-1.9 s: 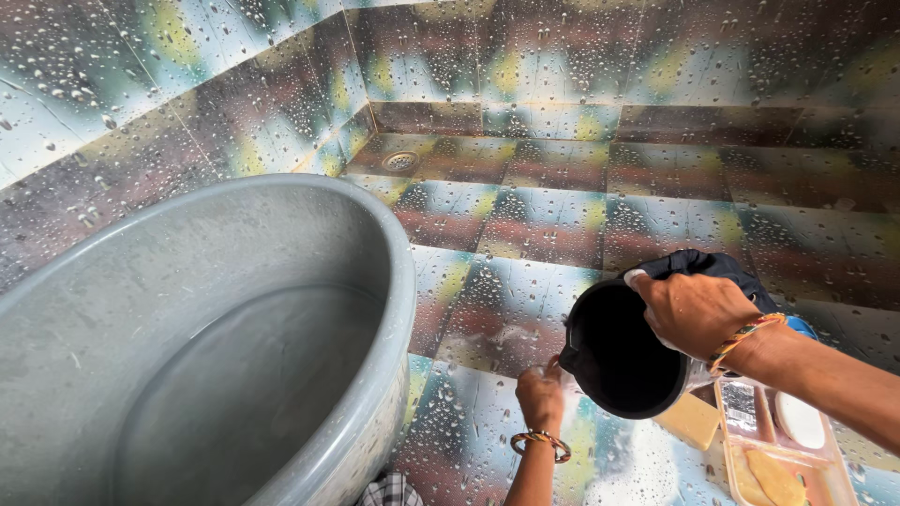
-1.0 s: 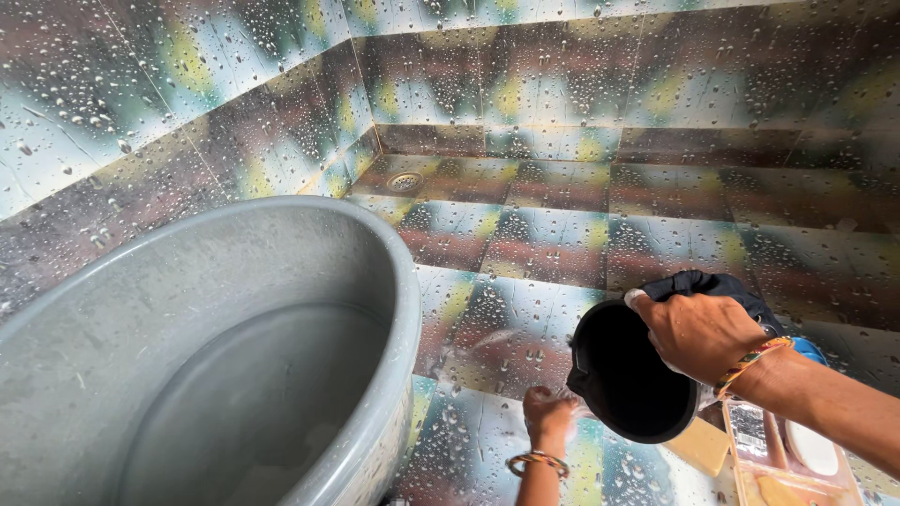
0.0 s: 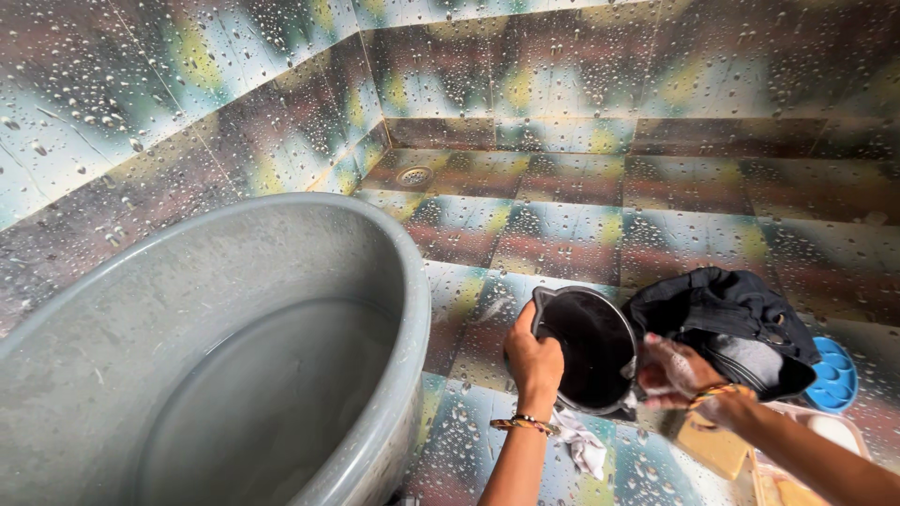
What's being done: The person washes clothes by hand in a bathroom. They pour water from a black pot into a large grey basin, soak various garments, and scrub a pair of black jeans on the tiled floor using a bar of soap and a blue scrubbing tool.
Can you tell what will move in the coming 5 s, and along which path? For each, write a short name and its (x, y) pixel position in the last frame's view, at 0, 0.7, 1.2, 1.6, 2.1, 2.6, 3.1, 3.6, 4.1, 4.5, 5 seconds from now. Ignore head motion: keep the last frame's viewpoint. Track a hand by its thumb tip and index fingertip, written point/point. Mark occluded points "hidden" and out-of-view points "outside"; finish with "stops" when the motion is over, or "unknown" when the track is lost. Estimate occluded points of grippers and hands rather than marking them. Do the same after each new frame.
black plastic pot: (586, 350) (550, 315) (539, 322) (546, 322) (605, 343) (616, 365) (605, 350) (615, 353) stops
white sock: (579, 441) (579, 441) (579, 441) (579, 441) (579, 441) (571, 415) (559, 415) hidden hidden hidden (624, 400)
left hand: (542, 340)/(544, 300) (547, 324)/(556, 279) (535, 326)/(534, 281) (505, 326)/(499, 288) (558, 379)/(555, 376) (570, 413)/(561, 417) (528, 402)/(543, 388) (529, 343)/(497, 333) (521, 322)/(512, 304) (549, 316)/(545, 310) (608, 376)/(595, 377)
right hand: (646, 345)/(638, 361) (572, 400)/(565, 404) (574, 404)/(566, 402) (603, 320)/(597, 327) (629, 309)/(641, 294) (653, 343)/(659, 336) (629, 339)/(631, 325) (553, 353)/(539, 363) (538, 326)/(527, 360) (573, 320)/(559, 352) (603, 346)/(582, 348)

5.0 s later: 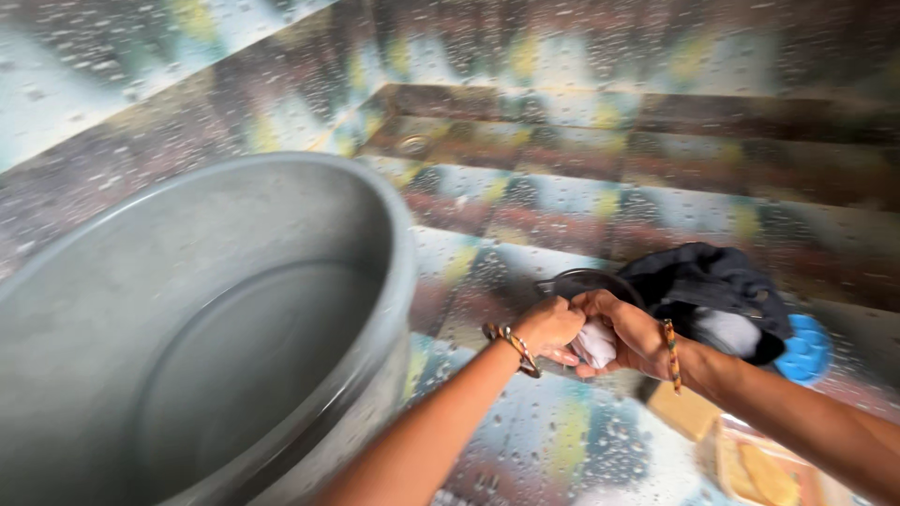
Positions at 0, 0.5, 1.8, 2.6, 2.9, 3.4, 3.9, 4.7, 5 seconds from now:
black plastic pot: (591, 292) (591, 292) (598, 319) (611, 299) (611, 284) (588, 299) stops
white sock: (593, 342) outside hidden hidden hidden hidden hidden hidden hidden
white sock: hidden hidden hidden hidden hidden (679, 328) (679, 328) (634, 346) (530, 315)
dark green garment: (689, 353) (689, 353) (689, 353) (705, 329) (751, 279) (643, 174) (478, 260) (479, 336) (459, 324)
left hand: (592, 338)/(580, 339) (385, 486)/(387, 477) (577, 349)/(583, 346) (605, 342)/(609, 334) (634, 314)/(628, 293) (678, 234)/(628, 161) (499, 210)/(489, 211) (573, 335)/(569, 294) (562, 306)/(550, 292)
right hand: (587, 306)/(568, 308) outside/(376, 470) (719, 331)/(707, 308) (716, 322)/(721, 307) (803, 227)/(803, 215) (698, 60)/(692, 65) (632, 254)/(611, 220) (617, 331)/(628, 335) (594, 301)/(586, 290)

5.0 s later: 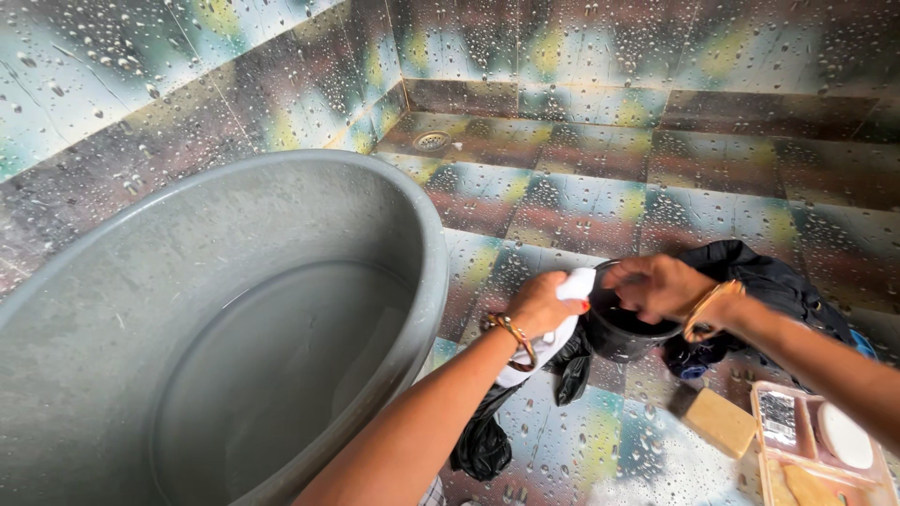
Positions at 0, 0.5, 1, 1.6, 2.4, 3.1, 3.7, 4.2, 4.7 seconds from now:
black plastic pot: (629, 312) (629, 306) (613, 239) (642, 209) (648, 320) (640, 335) stops
white sock: (557, 320) (534, 314) (546, 331) (551, 314) (564, 289) (559, 237) (569, 250) (492, 240) (430, 233)
left hand: (590, 310)/(576, 294) (546, 283)/(530, 289) (570, 300)/(550, 294) (564, 285)/(553, 274) (568, 247)/(558, 240) (553, 205)/(528, 215) (506, 178)/(549, 209) (508, 177)/(562, 204) (362, 146)/(387, 175)
right hand: (624, 305)/(614, 292) (650, 313)/(650, 302) (641, 302)/(625, 252) (629, 275)/(610, 231) (659, 365)/(668, 355) (566, 204)/(534, 222) (550, 248)/(551, 228) (555, 202)/(550, 225) (424, 170)/(407, 197)

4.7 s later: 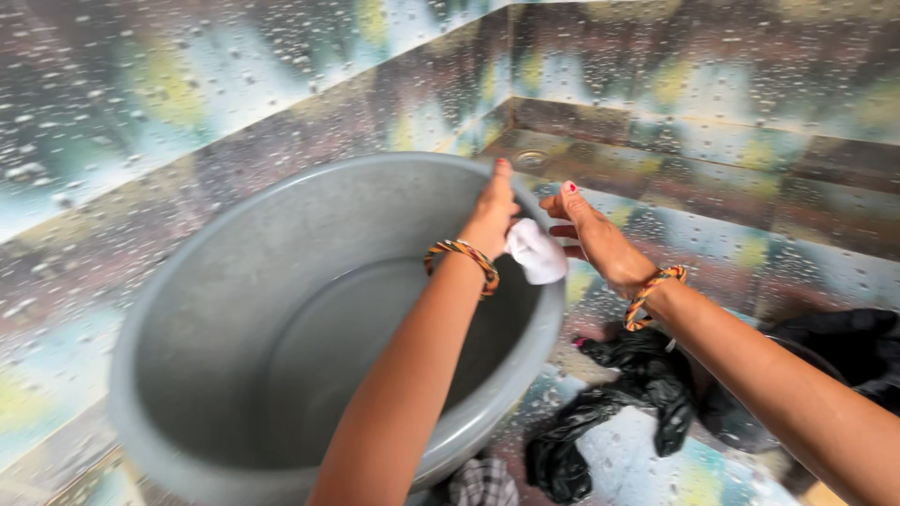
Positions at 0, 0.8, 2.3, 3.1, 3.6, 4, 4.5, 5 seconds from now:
black plastic pot: (752, 401) (752, 401) (763, 398) (714, 208) (426, 205) (408, 291) (431, 303) (372, 368)
white sock: (534, 250) (454, 353) stops
left hand: (498, 159)/(511, 188) (488, 309)/(477, 299) (662, 312)/(643, 279) (606, 205)/(578, 215) (386, 235)/(378, 231) (351, 302)/(336, 298) (350, 314)/(326, 285) (326, 270)/(310, 277)
right hand: (572, 188)/(541, 213) outside (765, 379)/(748, 356) (761, 249)/(794, 203) (444, 257)/(451, 207) (419, 312)/(408, 280) (421, 306)/(420, 300) (358, 374)/(364, 350)

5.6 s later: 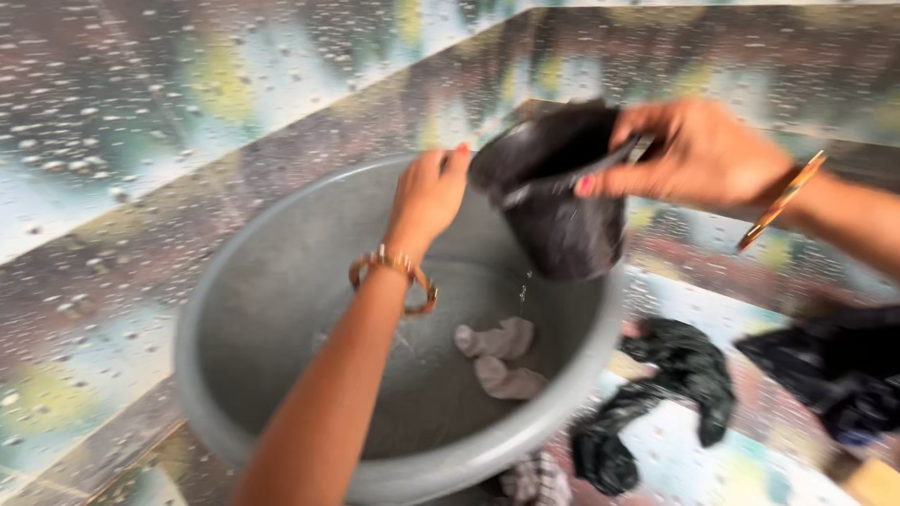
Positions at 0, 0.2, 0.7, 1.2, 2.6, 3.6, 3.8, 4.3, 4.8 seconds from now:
black plastic pot: (555, 190) (775, 177) outside (855, 281) outside outside outside outside outside
dark green garment: (661, 387) (661, 387) (661, 387) (682, 389) (708, 381) (762, 318) (812, 276) (717, 362) (662, 404)
left hand: (463, 149)/(453, 163) (573, 140)/(565, 137) (707, 274)/(711, 263) (641, 339)/(637, 332) (750, 317)/(720, 317) (808, 188)/(805, 177) (874, 85)/(864, 77) (767, 232)/(724, 234) (713, 364)/(706, 355)
right hand: (598, 192)/(630, 168) (756, 164)/(794, 126) (871, 291)/(899, 263) (847, 341)/(849, 310) (899, 310)/outside outside outside outside (847, 363)/(855, 321)

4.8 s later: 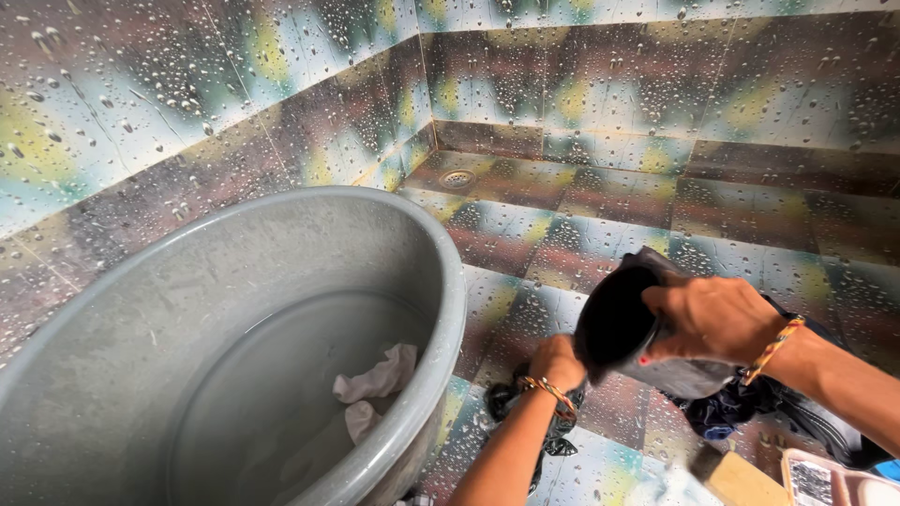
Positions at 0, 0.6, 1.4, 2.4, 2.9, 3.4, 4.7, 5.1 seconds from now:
black plastic pot: (647, 326) (630, 362) (619, 364) stops
dark green garment: (534, 415) (539, 396) (547, 377) (573, 310) (541, 298) (548, 312) (561, 310) (563, 309)
left hand: (581, 365)/(576, 357) (571, 271)/(559, 268) (529, 374)/(500, 339) (566, 313)/(525, 279) (520, 298)/(539, 291) (543, 306)/(522, 283) (555, 292)/(548, 277) (555, 284)/(547, 274)
right hand: (655, 359)/(662, 315) (646, 385)/(638, 326) (551, 323)/(532, 270) (563, 361)/(586, 297) (556, 297)/(565, 271) (570, 304)/(579, 285) (589, 281)/(568, 285) (592, 276)/(571, 282)

